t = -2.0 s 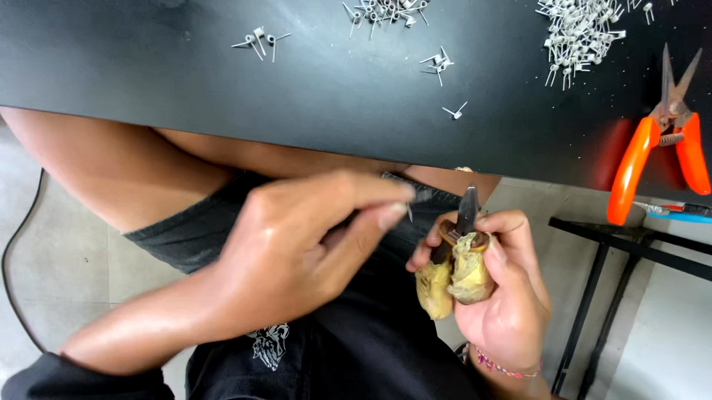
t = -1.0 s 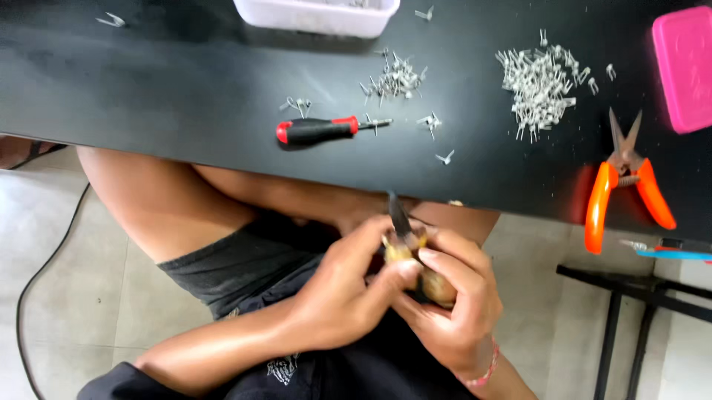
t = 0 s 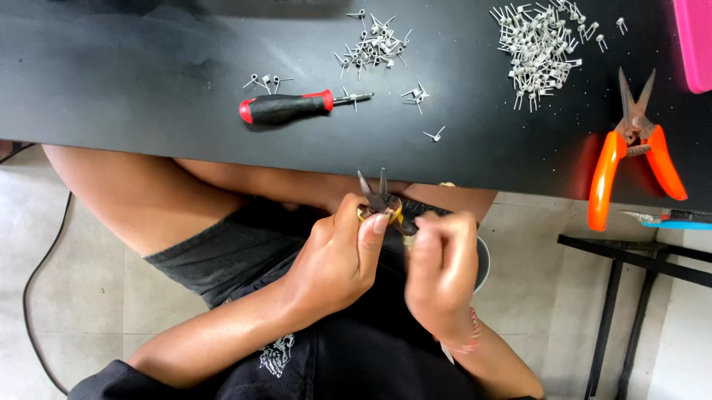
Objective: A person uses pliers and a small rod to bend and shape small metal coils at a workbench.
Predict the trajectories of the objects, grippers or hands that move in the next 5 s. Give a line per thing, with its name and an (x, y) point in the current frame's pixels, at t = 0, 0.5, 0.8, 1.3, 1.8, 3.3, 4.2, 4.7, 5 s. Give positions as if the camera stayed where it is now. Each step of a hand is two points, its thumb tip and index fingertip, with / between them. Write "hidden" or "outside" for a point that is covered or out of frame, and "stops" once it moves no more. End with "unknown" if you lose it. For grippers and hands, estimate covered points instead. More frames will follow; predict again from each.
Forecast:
pliers with yellow taped handles: (389, 211) (399, 228) (411, 232) (445, 274) (424, 260) (445, 257) (433, 251) (427, 250) (422, 257)
red and black screwdriver: (300, 106) (300, 106) (300, 106) (298, 100) (348, 129) (388, 221) (367, 211) (368, 209) (350, 210)
small metal coil: (352, 98) (352, 98) (352, 98) (352, 98) (382, 116) (412, 218) (398, 199) (399, 197) (381, 195)
left hand: (379, 220)/(363, 228) (393, 233)/(382, 227) (402, 252)/(410, 190) (309, 121)/(314, 91) (343, 145)/(377, 120) (403, 214)/(405, 225) (382, 199)/(390, 199) (384, 200)/(390, 201) (356, 204)/(389, 189)
right hand: (431, 231)/(423, 232) (433, 239)/(414, 227) (418, 264)/(427, 228) (469, 271)/(442, 240) (444, 248)/(434, 240) (467, 252)/(460, 240) (440, 260)/(457, 253) (431, 259)/(448, 259) (418, 265)/(439, 262)

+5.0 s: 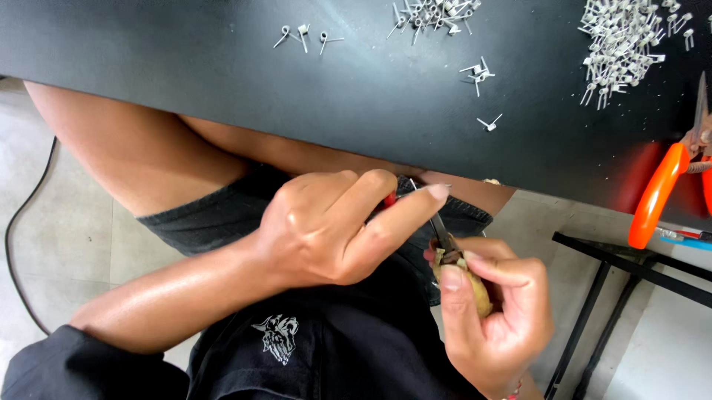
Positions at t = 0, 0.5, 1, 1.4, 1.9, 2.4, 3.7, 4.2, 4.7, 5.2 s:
pliers with yellow taped handles: (454, 262) (459, 264) (456, 260) (460, 261) (459, 260) (463, 268) (474, 270) (475, 268) (478, 263) (471, 253)
red and black screwdriver: (384, 203) (400, 218) (406, 211) (410, 211) (411, 208) (404, 198) (405, 228) (405, 215) (414, 220) (401, 224)
small metal coil: (421, 189) (433, 211) (438, 200) (443, 200) (444, 199) (444, 191) (448, 219) (448, 208) (458, 212) (447, 199)
left hand: (395, 199)/(436, 186) (418, 217)/(432, 214) (418, 204)/(437, 199) (423, 204)/(440, 202) (424, 200)/(445, 199) (427, 181)/(441, 179) (419, 208)/(453, 220) (417, 213)/(442, 203) (451, 229)/(449, 207) (422, 194)/(450, 208)
right hand: (450, 272)/(472, 270) (476, 276)/(484, 264) (471, 274)/(483, 268) (465, 276)/(480, 271) (467, 278)/(484, 268) (460, 280)/(486, 281) (473, 280)/(497, 276) (472, 281)/(500, 278) (477, 278)/(504, 275) (471, 264)/(492, 262)

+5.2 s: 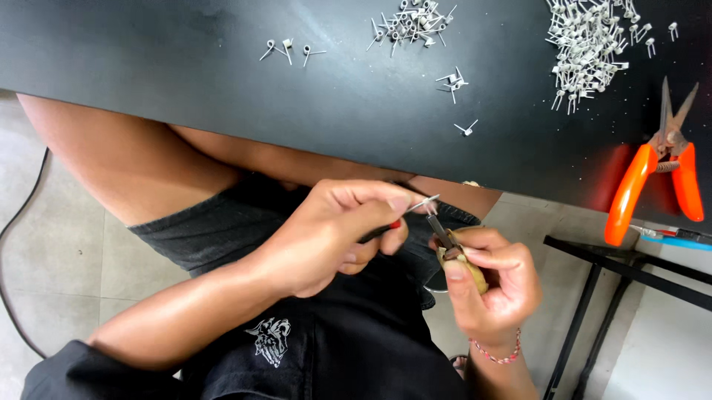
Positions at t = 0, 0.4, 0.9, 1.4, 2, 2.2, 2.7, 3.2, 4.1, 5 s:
pliers with yellow taped handles: (453, 254) (456, 264) (455, 261) (453, 259) (456, 271) (457, 277) (464, 291) (407, 297) (467, 273) (432, 280)
red and black screwdriver: (384, 228) (393, 213) (397, 216) (396, 217) (377, 217) (395, 216) (392, 274) (411, 246) (383, 256) (364, 207)
small metal coil: (427, 203) (437, 212) (433, 208) (430, 206) (437, 209) (440, 216) (439, 297) (429, 279) (409, 273) hidden
left hand: (402, 199)/(430, 212) (425, 222)/(432, 195) (417, 221)/(420, 202) (410, 196)/(434, 211) (422, 211)/(417, 206) (411, 216)/(424, 215) (428, 292)/(428, 279) (419, 261)/(411, 265) (407, 258)/(425, 214) (417, 205)/(402, 223)
right hand: (452, 265)/(472, 262) (455, 277)/(481, 272) (454, 275)/(479, 270) (452, 270)/(476, 269) (459, 282)/(484, 278) (464, 285)/(484, 284) (488, 306)/(485, 291) (423, 308)/(402, 267) (477, 286)/(482, 277) (451, 295)/(469, 292)

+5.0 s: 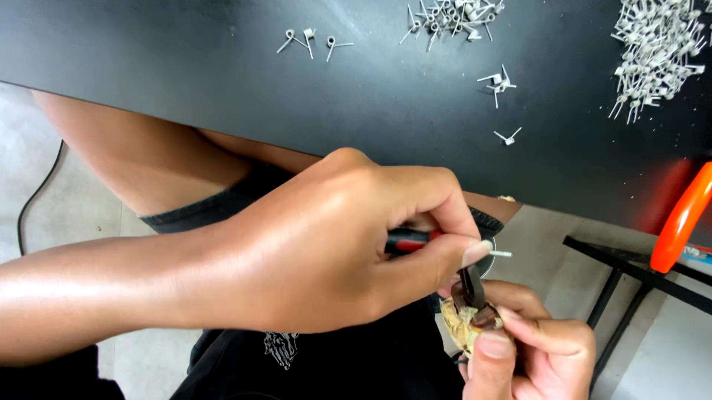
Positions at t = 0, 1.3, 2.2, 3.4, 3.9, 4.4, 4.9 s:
pliers with yellow taped handles: (473, 313) (468, 320) outside outside (447, 255) (449, 263) (449, 263)
red and black screwdriver: (409, 240) (409, 253) (428, 299) (450, 307) (438, 314) (487, 268) (595, 193)
orange-handled snips: (686, 217) (686, 217) (686, 217) (686, 217) (686, 217) outside (602, 235)
small metal coil: hidden hidden (477, 368) (510, 363) (542, 385) (615, 313) outside
left hand: (474, 244)/(453, 261) (480, 259)/(464, 268) outside/(441, 322) (504, 392)/(534, 357) (499, 358)/(524, 343) (572, 266)/(585, 289) (675, 174)/(706, 199)
right hand: (497, 336)/(513, 328) (500, 336)/(506, 315) (486, 377)/outside (505, 371)/(549, 372) (442, 272)/(443, 226) (693, 166)/outside (637, 307)/(680, 213)

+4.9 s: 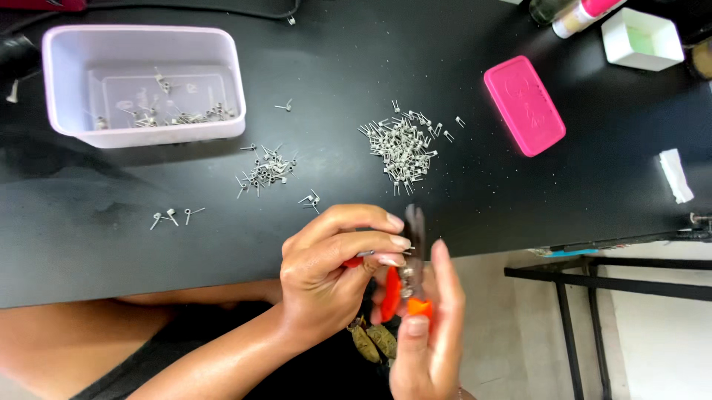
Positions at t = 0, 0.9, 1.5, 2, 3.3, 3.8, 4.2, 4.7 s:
red and black screwdriver: (353, 261) (349, 253) (350, 253) (282, 332) (311, 332) (294, 342) (281, 357) (290, 311)
orange-handled snips: (409, 278) (405, 280) (493, 198) (500, 205) stops
small metal coil: (407, 250) (401, 242) (369, 233) (345, 226) stops
small metal coil: (336, 231) (336, 231) (336, 231) (336, 231) (343, 217) (363, 318) (342, 337) (325, 293)
left hand: (389, 236)/(401, 246) (382, 230)/(394, 243) (330, 245)/(338, 257) (320, 312)/(337, 299) (332, 334)/(341, 326) (302, 334)/(312, 331) (320, 346)/(314, 335) (309, 293)/(318, 301)
right hand: (413, 322)/(440, 248) (408, 326)/(422, 263) (479, 206)/(515, 166) (394, 274)/(381, 261) (345, 216)/(346, 219) (355, 323)/(370, 313) (352, 337)/(372, 318) (353, 348)/(365, 313)

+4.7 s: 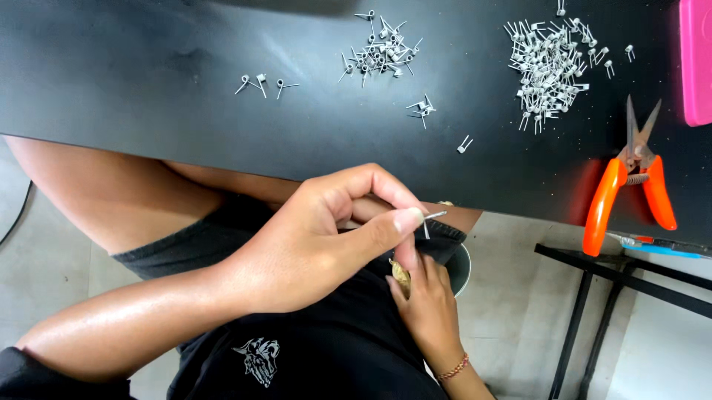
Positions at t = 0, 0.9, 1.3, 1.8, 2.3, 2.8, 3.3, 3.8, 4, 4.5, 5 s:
pliers with yellow taped handles: (400, 274) (444, 270) (440, 282) (440, 284) (440, 280) (440, 276) (441, 275) (446, 287) (445, 282) (450, 295) (448, 293)
red and black screwdriver: (384, 229) (382, 224) (370, 218) (375, 237) (386, 234) (383, 223) (386, 221) (384, 216) (384, 216) (379, 219) (377, 219)
small metal coil: (425, 220) (419, 214) (405, 209) (411, 228) (420, 223) (416, 212) (420, 213) (420, 210) (422, 206) (425, 216) (415, 215)
left hand: (415, 215)/(416, 226) (404, 214)/(411, 219) (390, 219)/(423, 200) (394, 233)/(403, 237) (400, 229)/(411, 231) (396, 215)/(409, 217) (402, 216)/(413, 217) (410, 203)/(412, 198) (407, 201)/(417, 194) (417, 230)/(420, 199) (400, 211)/(411, 207)
right hand: (389, 279)/(410, 250) (448, 283)/(466, 278) (437, 293)/(457, 290) (450, 291)/(464, 282) (455, 290)/(466, 279) (450, 285)/(463, 281) (447, 291)/(464, 280) (440, 295)/(464, 298) (436, 292)/(459, 294) (448, 307)/(472, 301) (443, 300)/(467, 304)

